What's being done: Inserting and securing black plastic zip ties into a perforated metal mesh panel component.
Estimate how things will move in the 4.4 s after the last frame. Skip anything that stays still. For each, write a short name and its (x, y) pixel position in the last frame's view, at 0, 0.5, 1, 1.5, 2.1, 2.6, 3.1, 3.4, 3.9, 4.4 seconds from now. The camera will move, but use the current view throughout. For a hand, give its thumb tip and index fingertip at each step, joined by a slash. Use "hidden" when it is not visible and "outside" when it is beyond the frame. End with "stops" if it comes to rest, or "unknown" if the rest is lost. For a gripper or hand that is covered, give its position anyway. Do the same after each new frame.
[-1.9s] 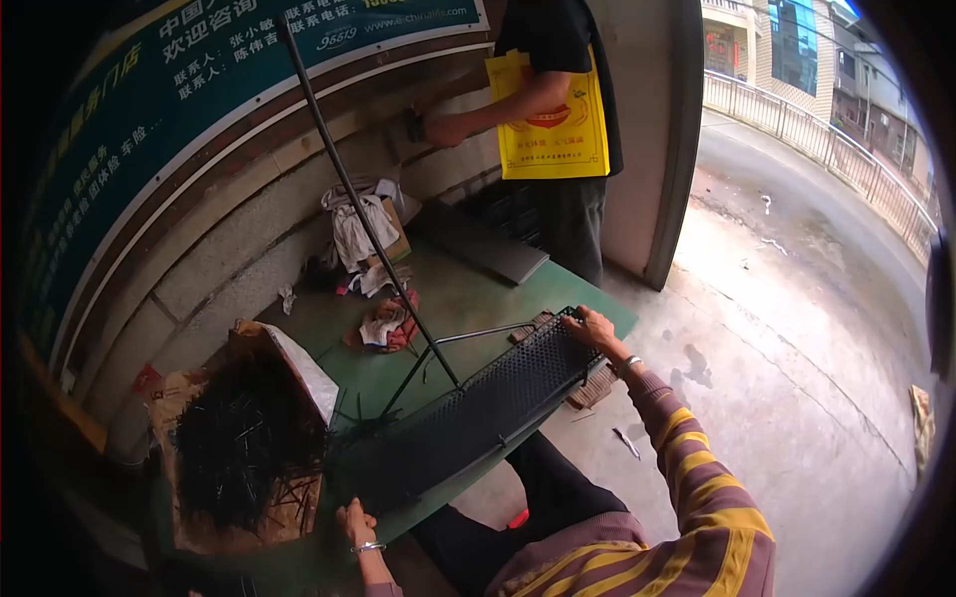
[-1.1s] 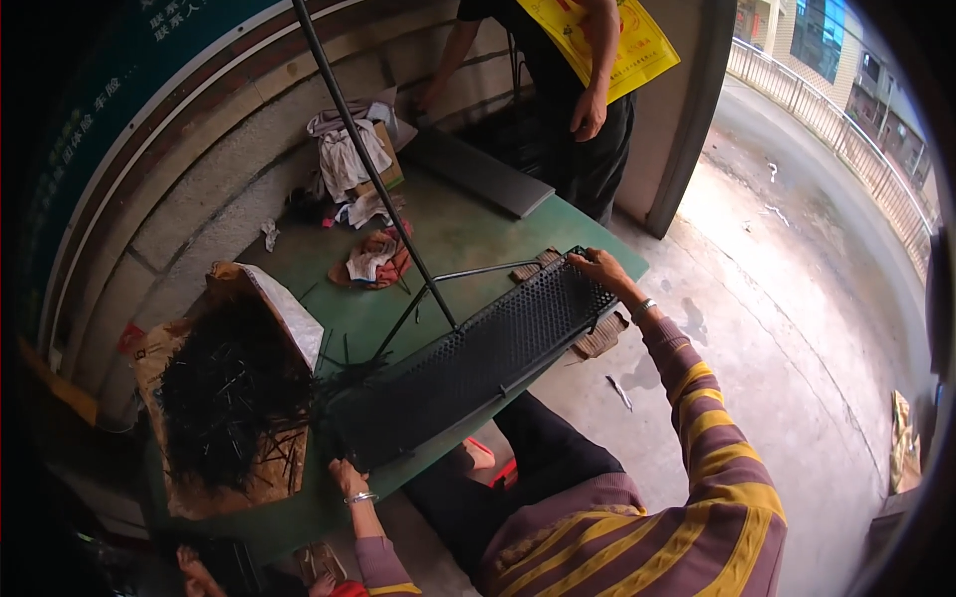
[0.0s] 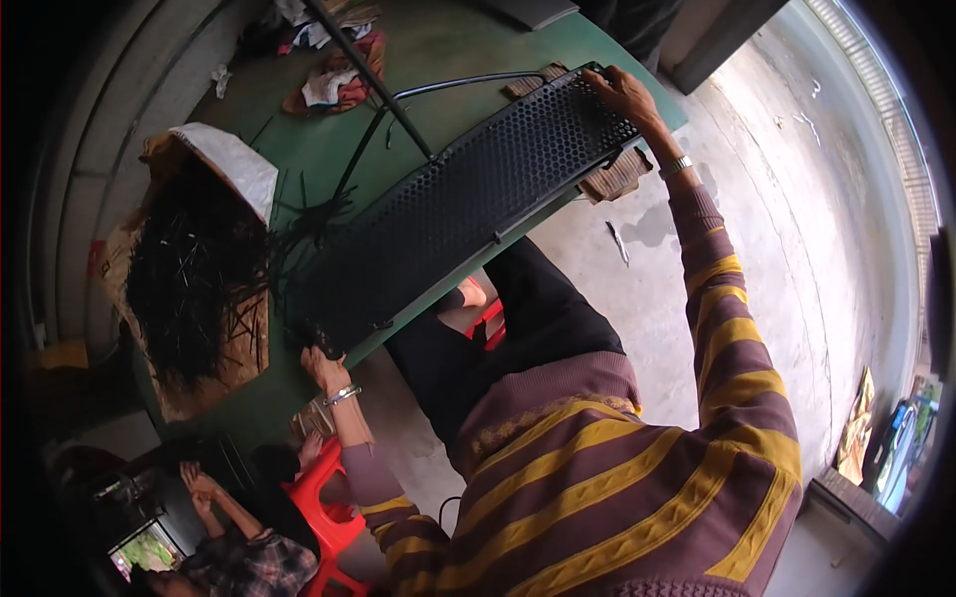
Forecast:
bundle of black zip ties: (317, 343) (368, 289) (422, 282) (408, 305) (373, 329) (394, 316) (385, 321) (386, 326) (374, 336) (369, 343)
black zip tie: hidden hidden hidden (424, 284) (390, 299) (302, 260) (297, 270) (302, 268) (305, 267) hidden
left hand: (316, 340)/(310, 335) (378, 277)/(399, 271) (440, 272)/(460, 271) (415, 290)/(444, 295) (374, 313)/(402, 306) (395, 305)/(414, 290) (387, 313)/(407, 299) (389, 317)/(409, 307) (377, 327)/(393, 317) (363, 330)/(381, 318)
right hand: (582, 76)/(596, 78) (588, 126)/(585, 102) (427, 248)/(438, 255) (406, 258)/(412, 261) (375, 259)/(381, 263) (298, 241)/(299, 242) (290, 256)/(287, 252) (298, 251)/(294, 249) (300, 254)/(296, 251) (310, 257)/(304, 246)

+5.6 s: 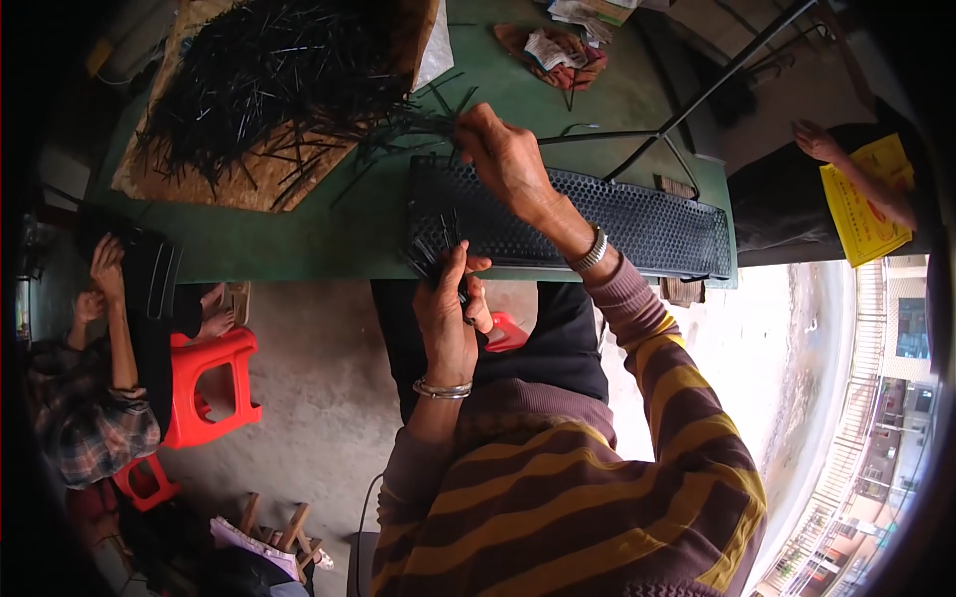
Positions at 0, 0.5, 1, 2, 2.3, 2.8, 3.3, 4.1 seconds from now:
bundle of black zip ties: (438, 263) (437, 265) (436, 266) (453, 270) (449, 264) (442, 269) (446, 270) (463, 262)
left hand: (455, 245)/(477, 259) (460, 244)/(479, 258) (459, 246)/(473, 252) (466, 258)/(481, 246) (460, 255)/(479, 258) (462, 256)/(480, 253) (469, 248)/(489, 247) (484, 253)/(502, 247)
right hand: (464, 133)/(467, 128) (444, 145)/(443, 139) (458, 211)/(463, 220) (487, 134)/(487, 132) (470, 147)/(469, 142) (463, 139)/(459, 135) (467, 213)/(464, 213) (507, 140)/(503, 131)

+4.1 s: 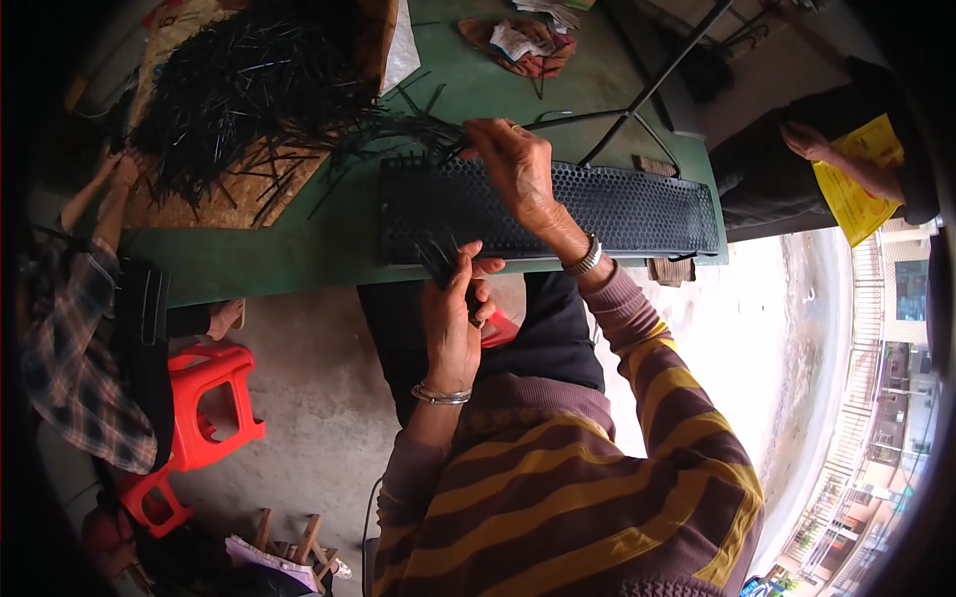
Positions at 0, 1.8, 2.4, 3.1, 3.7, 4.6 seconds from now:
bundle of black zip ties: (441, 261) (452, 260) (452, 261) (469, 260) (488, 260) (481, 271)
left hand: (461, 250)/(479, 242) (464, 262)/(487, 252) (455, 258)/(468, 249) (484, 252)/(495, 240) (517, 258)/(534, 256) (491, 258)/(514, 264)
right hand: (475, 134)/(469, 126) (459, 157)/(453, 150) (423, 177)/(424, 142) (556, 236)/(563, 170) (530, 224)/(518, 222) (494, 139)/(490, 134)

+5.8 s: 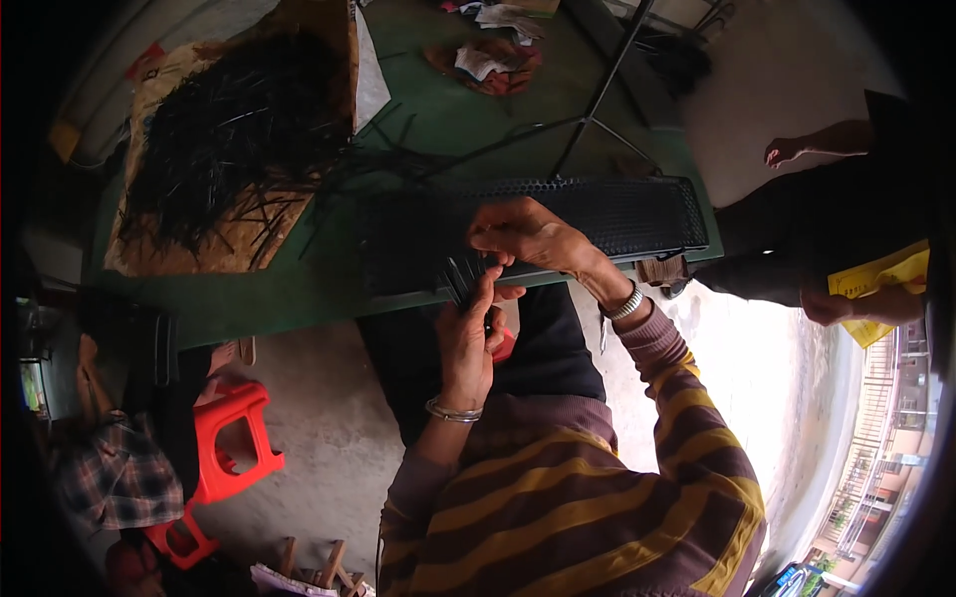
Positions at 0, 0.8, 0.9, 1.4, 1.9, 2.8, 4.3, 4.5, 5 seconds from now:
right hand: (473, 241)/(473, 246) (474, 161)/(472, 158) (473, 162)/(473, 158) (454, 177)/(452, 174) (455, 176)/(453, 169) (449, 181)/(454, 175) (460, 170)/(462, 167) stops

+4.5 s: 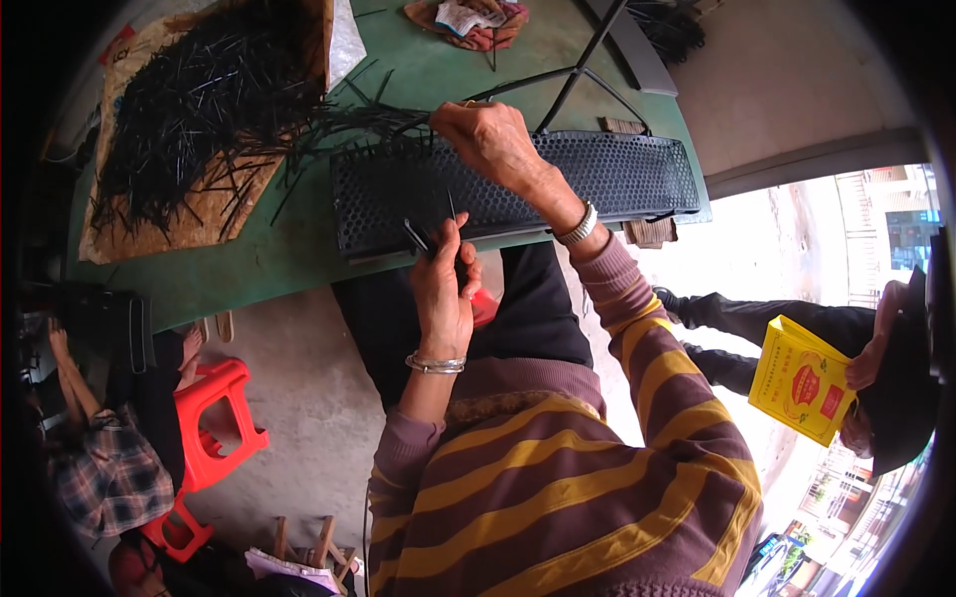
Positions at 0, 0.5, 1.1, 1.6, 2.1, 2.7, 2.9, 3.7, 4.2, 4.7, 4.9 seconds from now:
bundle of black zip ties: (424, 242) (426, 241) (424, 240) (426, 235) (434, 231) (430, 231) (428, 232) (427, 236) (437, 232) (443, 230) (450, 225)
black zip tie: hidden hidden hidden (465, 203) (447, 134) (443, 138) (438, 135) hidden hidden hidden hidden
black zip tie: hidden hidden hidden hidden hidden hidden hidden (460, 208) (471, 210) (482, 192) (472, 133)
left hand: (447, 223)/(463, 218) (451, 222)/(465, 219) (451, 222)/(465, 218) (453, 215)/(469, 215) (454, 227)/(479, 230) (448, 221)/(474, 224) (446, 221)/(469, 228) (452, 221)/(472, 226) (465, 222)/(486, 230) stops
right hand: (443, 125)/(448, 124) (441, 129)/(443, 125) (436, 143)/(444, 139) (468, 167)/(467, 167) (458, 113)/(466, 112) (450, 126)/(456, 122) (441, 119)/(447, 115) (455, 179)/(453, 190) (471, 189)/(462, 193) (502, 155)/(491, 157) (505, 112)/(495, 107)

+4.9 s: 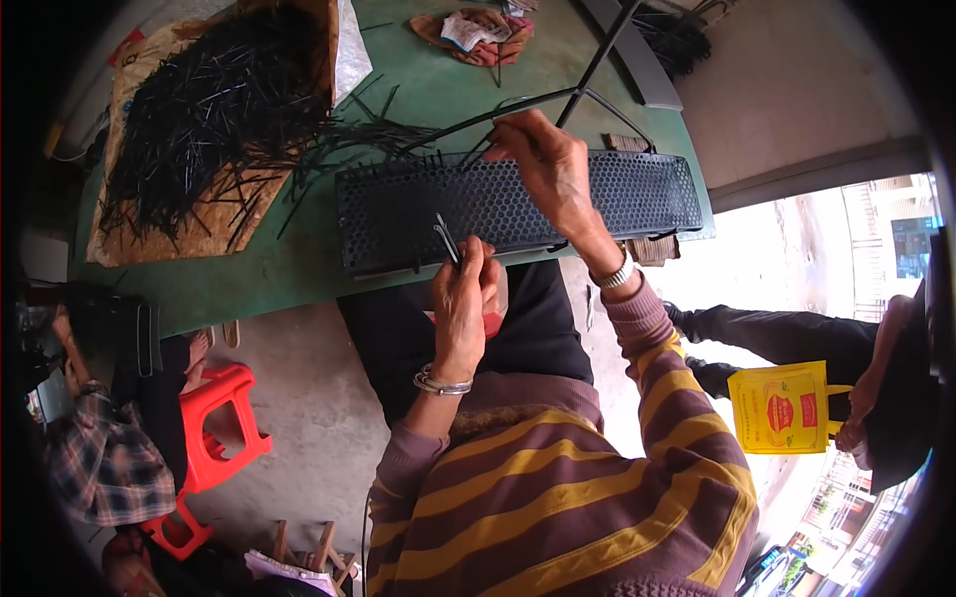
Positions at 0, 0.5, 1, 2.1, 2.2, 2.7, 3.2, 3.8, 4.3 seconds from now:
black zip tie: (474, 154) (462, 148) (458, 151) (461, 151) (460, 151) (456, 153) (453, 157) (452, 152) hidden
right hand: (506, 133)/(496, 127) (484, 129)/(478, 122) (475, 132)/(469, 126) (474, 135)/(470, 129) (475, 133)/(471, 125) (465, 140)/(462, 135) (462, 143)/(458, 136) (461, 146)/(455, 139) (480, 142)/(478, 126)

